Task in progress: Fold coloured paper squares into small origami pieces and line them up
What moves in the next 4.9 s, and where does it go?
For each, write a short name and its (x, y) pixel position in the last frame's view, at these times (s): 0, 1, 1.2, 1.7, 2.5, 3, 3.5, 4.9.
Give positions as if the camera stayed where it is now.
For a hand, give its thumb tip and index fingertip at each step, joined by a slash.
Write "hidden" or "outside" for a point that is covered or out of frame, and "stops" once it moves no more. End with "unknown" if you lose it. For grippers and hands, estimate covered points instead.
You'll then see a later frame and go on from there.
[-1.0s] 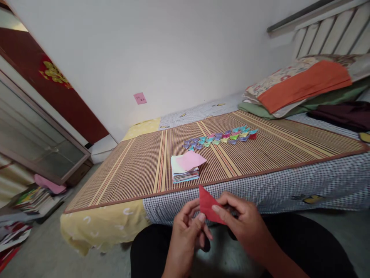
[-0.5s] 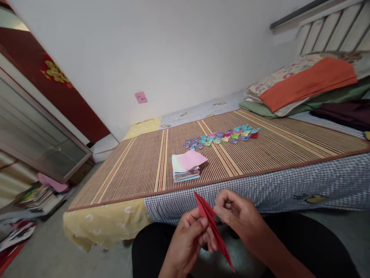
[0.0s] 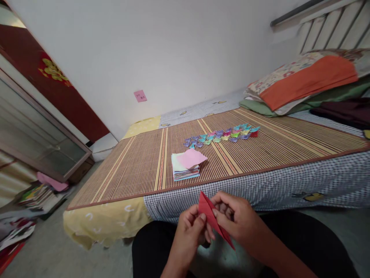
red origami paper: (212, 218) (205, 220) (204, 219) (204, 219) (208, 226) (209, 219) (199, 209) (207, 216)
left hand: (209, 211)/(215, 220) (206, 215)/(201, 197) (206, 217)/(199, 195) (203, 214)/(194, 191) (206, 223)/(207, 211) (210, 232)/(203, 199) (195, 204)/(195, 209) (204, 207)/(208, 216)
right hand: (212, 211)/(211, 217) (216, 210)/(211, 219) (218, 211)/(209, 217) (220, 210)/(207, 209) (222, 214)/(210, 214) (211, 204)/(214, 213) (206, 211)/(212, 216) (208, 212)/(219, 219)

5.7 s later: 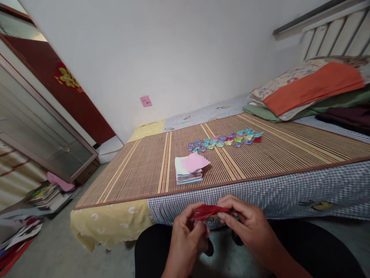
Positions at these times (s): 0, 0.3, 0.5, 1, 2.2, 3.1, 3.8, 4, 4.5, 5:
red origami paper: (210, 212) (210, 219) (212, 222) (211, 232) (209, 228) (213, 223) (210, 222) (213, 223) stops
left hand: (209, 216)/(209, 208) (197, 219)/(208, 216) (198, 219)/(210, 215) (198, 220)/(207, 215) (214, 228)/(209, 221) (207, 220)/(202, 222) (205, 217)/(201, 221) (207, 217)/(201, 225) (205, 214)/(200, 226) (213, 216)/(208, 221)
right hand: (218, 212)/(217, 219) (218, 216)/(214, 223) (220, 219)/(215, 225) (219, 229)/(213, 223) (216, 220)/(215, 228) (218, 213)/(223, 226) (216, 215)/(220, 227) (217, 213)/(223, 227) (217, 213)/(226, 226) (218, 215)/(229, 230)

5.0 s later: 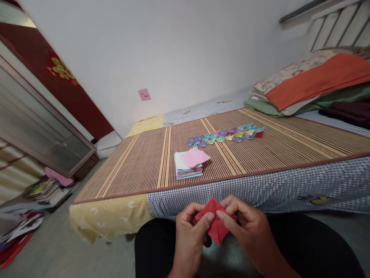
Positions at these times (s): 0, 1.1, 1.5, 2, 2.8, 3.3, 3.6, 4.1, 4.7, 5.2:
red origami paper: (215, 220) (208, 218) (217, 229) (217, 234) (209, 224) (213, 225) (213, 228) (224, 220) (208, 214) (214, 206)
left hand: (214, 211)/(209, 216) (210, 207)/(205, 219) (215, 213)/(212, 224) (218, 223)/(212, 230) (213, 218)/(212, 224) (214, 218)/(213, 224) (220, 222)/(213, 231) (196, 208)/(201, 217) (207, 212)/(205, 215) (209, 214)/(211, 210)
right hand: (220, 210)/(230, 225) (221, 210)/(220, 210) (216, 206)/(218, 221) (213, 210)/(217, 225) (212, 216)/(218, 227) (214, 215)/(221, 228) (215, 216)/(224, 230) (220, 204)/(227, 213) (216, 210)/(223, 217) (214, 214)/(211, 208)

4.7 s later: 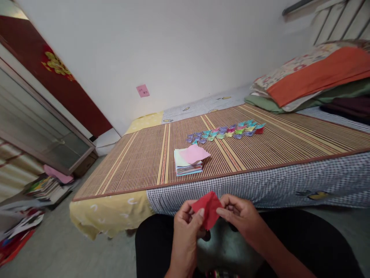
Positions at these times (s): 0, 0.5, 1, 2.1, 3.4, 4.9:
red origami paper: (208, 210) (214, 203) (216, 223) (205, 210) (207, 212) (213, 208)
left hand: (207, 208)/(204, 210) (209, 210)/(211, 206) (198, 212)/(207, 210) (214, 211)/(207, 221) (214, 209)/(202, 214) (214, 205)/(205, 216)
right hand: (215, 206)/(223, 213) (214, 210)/(211, 204) (220, 212)/(213, 207) (215, 210)/(218, 223) (215, 210)/(220, 218) (216, 202)/(218, 214)

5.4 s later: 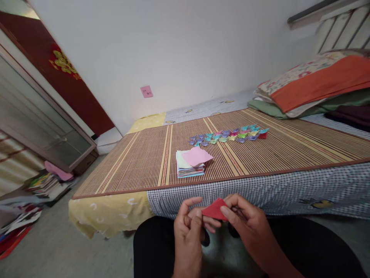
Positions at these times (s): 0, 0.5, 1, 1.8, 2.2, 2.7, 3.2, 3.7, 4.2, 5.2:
red origami paper: (216, 210) (214, 218) (214, 215) (209, 210) (212, 219) (225, 220) (208, 209) (209, 211) (221, 216) (217, 222)
left hand: (201, 205)/(201, 201) (220, 222)/(210, 209) (221, 216)/(216, 224) (213, 210)/(210, 219) (226, 223)/(214, 232) (207, 210)/(221, 230) (214, 214)/(216, 223) (213, 211)/(214, 222) (216, 216)/(219, 223) (211, 222)/(212, 205)
right hand: (222, 205)/(224, 217) (218, 215)/(224, 227) (217, 213)/(220, 222) (233, 202)/(238, 218) (216, 214)/(217, 223) (222, 210)/(226, 221) (214, 214)/(221, 225) (217, 213)/(220, 222) (221, 200)/(215, 208) (224, 216)/(220, 215)

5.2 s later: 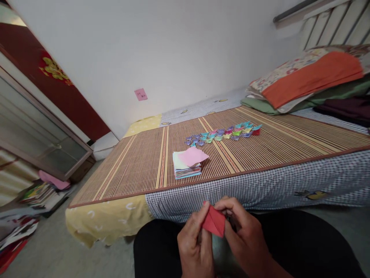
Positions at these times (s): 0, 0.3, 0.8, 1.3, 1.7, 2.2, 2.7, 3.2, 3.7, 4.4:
red origami paper: (213, 221) (211, 223) (208, 220) (211, 225) (214, 232) (214, 222) (218, 231) (205, 223) (203, 221) (203, 225)
left hand: (208, 221)/(208, 205) (204, 223)/(212, 211) (208, 220)/(207, 214) (206, 215)/(217, 235) (213, 219)/(218, 239) (227, 227)/(225, 235) (210, 227)/(217, 226) (199, 215)/(208, 214) (200, 212)/(212, 213) (201, 213)/(213, 224)
right hand: (220, 215)/(216, 214) (217, 217)/(213, 217) (213, 212)/(209, 214) (215, 212)/(208, 219) (212, 215)/(211, 226) (211, 206)/(216, 216) (209, 209)/(216, 219) (217, 226)/(209, 221) (213, 225)/(204, 230) (210, 230)/(201, 233)

